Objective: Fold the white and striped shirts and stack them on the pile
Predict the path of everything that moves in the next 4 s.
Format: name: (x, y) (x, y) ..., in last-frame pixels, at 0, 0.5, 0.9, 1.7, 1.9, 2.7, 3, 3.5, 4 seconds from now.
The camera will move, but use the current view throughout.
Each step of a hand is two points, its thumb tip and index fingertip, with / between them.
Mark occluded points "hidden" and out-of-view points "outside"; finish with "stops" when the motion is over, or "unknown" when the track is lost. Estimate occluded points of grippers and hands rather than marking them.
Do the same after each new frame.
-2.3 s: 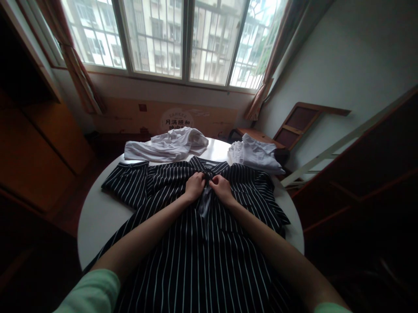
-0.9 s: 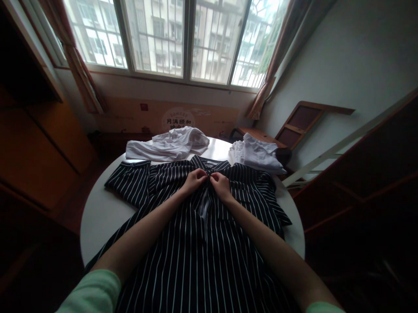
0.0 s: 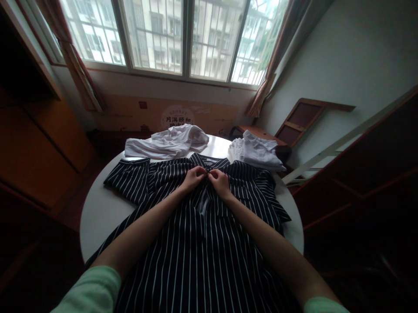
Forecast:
left hand: (204, 175)/(206, 174) (204, 175)/(206, 174) (205, 174)/(206, 173) (205, 174)/(206, 174) (205, 174)/(206, 174) (204, 174)/(204, 174) (203, 173)/(206, 174) (199, 195)/(202, 187) (204, 181)/(202, 174)
right hand: (209, 174)/(208, 174) (209, 174)/(208, 175) (208, 175)/(208, 175) (209, 175)/(208, 175) (209, 175)/(208, 175) (208, 175)/(207, 176) (211, 176)/(207, 173) (208, 205)/(208, 190) (205, 185)/(208, 176)

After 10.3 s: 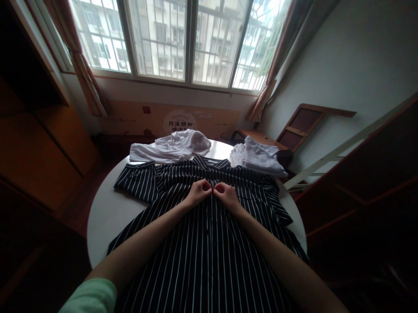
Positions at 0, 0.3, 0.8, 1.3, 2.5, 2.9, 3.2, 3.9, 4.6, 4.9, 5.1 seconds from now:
left hand: (212, 189)/(211, 190) (211, 189)/(211, 190) (212, 189)/(210, 190) (210, 191)/(209, 190) (211, 191)/(209, 191) (211, 191)/(209, 191) (211, 191)/(209, 190) (209, 189)/(208, 189) (202, 203)/(206, 201) (202, 207)/(205, 197) (202, 201)/(205, 192)
right hand: (214, 190)/(213, 190) (214, 190)/(213, 190) (214, 189)/(213, 190) (213, 191)/(213, 190) (213, 191)/(213, 191) (213, 190)/(213, 191) (213, 190)/(213, 191) (214, 188)/(214, 190) (213, 198)/(212, 199) (213, 208)/(213, 194) (213, 201)/(214, 187)

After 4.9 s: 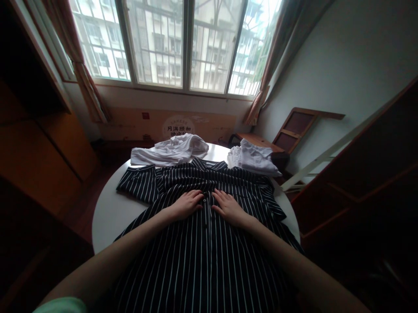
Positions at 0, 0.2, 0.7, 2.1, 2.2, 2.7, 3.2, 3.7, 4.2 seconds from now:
black shirt with white stripes: (206, 223) (206, 222) (205, 214) stops
left hand: (201, 207)/(204, 197) (201, 201)/(203, 192) (205, 190)/(206, 185) (204, 190)/(207, 190) (204, 191)/(207, 190) (203, 190)/(207, 190) stops
right hand: (212, 207)/(211, 194) (211, 201)/(212, 188) (208, 194)/(209, 192) (214, 198)/(214, 198) (214, 198)/(214, 198) (214, 198)/(214, 198) (214, 198)/(214, 199) stops

